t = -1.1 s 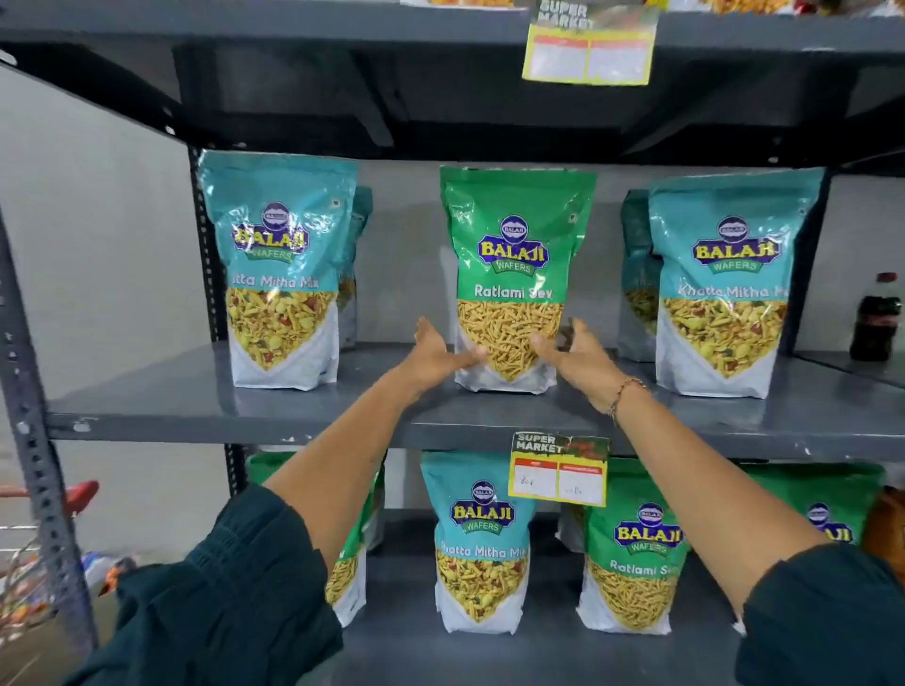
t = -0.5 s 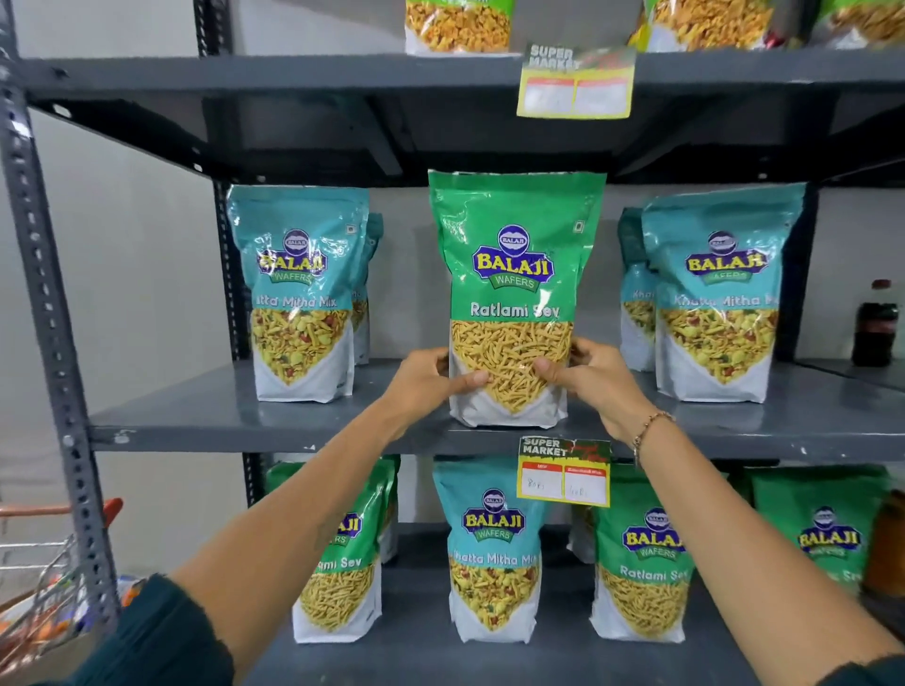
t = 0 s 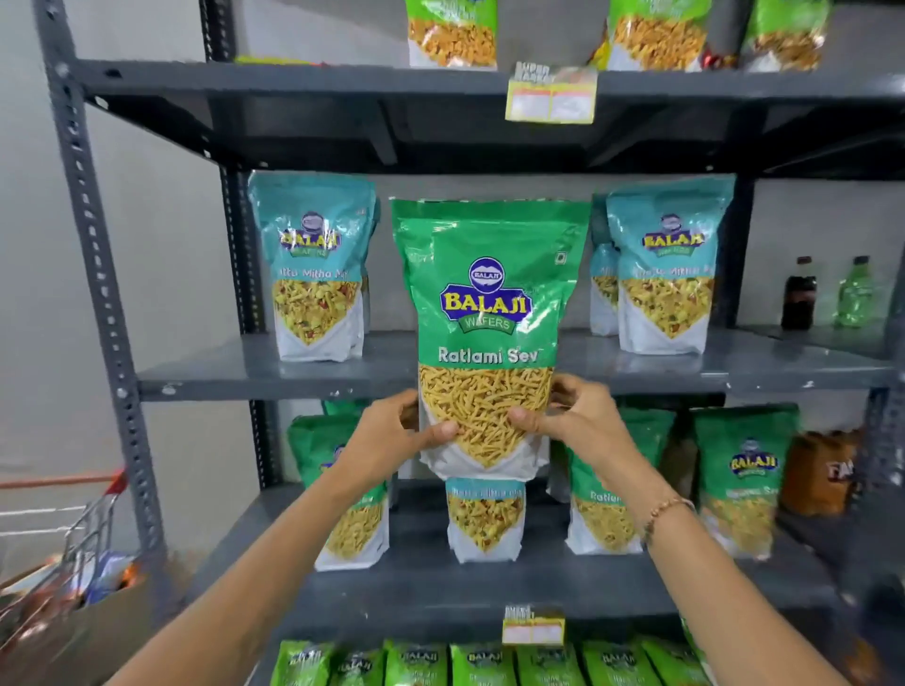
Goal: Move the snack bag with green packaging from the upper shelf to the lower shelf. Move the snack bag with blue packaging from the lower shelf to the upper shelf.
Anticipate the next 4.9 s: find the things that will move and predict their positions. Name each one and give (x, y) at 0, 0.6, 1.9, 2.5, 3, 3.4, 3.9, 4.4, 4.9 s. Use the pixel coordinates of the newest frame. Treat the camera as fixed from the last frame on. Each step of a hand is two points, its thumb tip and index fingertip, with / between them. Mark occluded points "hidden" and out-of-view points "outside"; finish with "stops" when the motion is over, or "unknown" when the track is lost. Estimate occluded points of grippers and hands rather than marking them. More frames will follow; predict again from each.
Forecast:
green Balaji Ratlami Sev snack bag: (486, 337) (435, 505) (402, 506) stops
blue Balaji Khatta Mitha snack bag: (485, 499) (485, 499) (485, 499) (485, 499) (495, 463) (525, 487) (535, 500) (510, 349) (493, 237)
left hand: (462, 429)/(456, 404) (411, 590)/(398, 553) (415, 557)/(408, 568) (483, 525)/(440, 516) (483, 537)/(459, 523) (506, 554)/(487, 528) (520, 574)/(489, 546) (490, 442)/(459, 428) (477, 309)/(447, 310)
right hand: (507, 416)/(519, 385) (443, 582)/(463, 539) (455, 562)/(461, 545) (501, 542)/(517, 521) (506, 540)/(522, 520) (537, 567)/(556, 537) (555, 582)/(573, 547) (540, 449)/(555, 419) (513, 313)/(531, 306)

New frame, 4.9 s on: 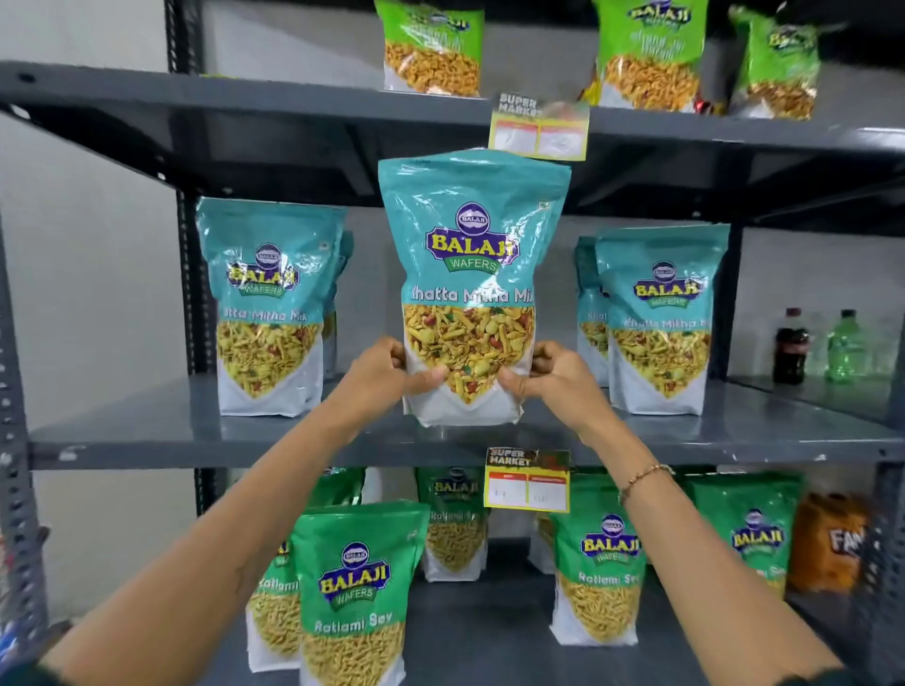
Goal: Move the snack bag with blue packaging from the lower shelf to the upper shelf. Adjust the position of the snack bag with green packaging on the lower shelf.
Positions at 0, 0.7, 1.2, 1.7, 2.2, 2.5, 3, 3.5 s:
green Balaji Ratlami Sev snack bag: (355, 601) (355, 601) (355, 601) (355, 601) (355, 601) (355, 601) (356, 590) (456, 558)
blue Balaji Khatta Mitha snack bag: (471, 286) (481, 313) (481, 315) (480, 319) (480, 319) (480, 319) hidden hidden
left hand: (451, 369)/(416, 367) (468, 377)/(446, 371) (468, 379)/(446, 370) (440, 358)/(435, 369) (382, 575)/(382, 590) (320, 649)/(291, 661) (336, 680)/(303, 648) (434, 642)/(412, 610)
right hand: (492, 374)/(514, 364) (499, 383)/(507, 367) (499, 381)/(504, 368) (508, 368)/(507, 363) (415, 621)/(413, 615) outside (379, 680)/(393, 639) (476, 645)/(487, 613)

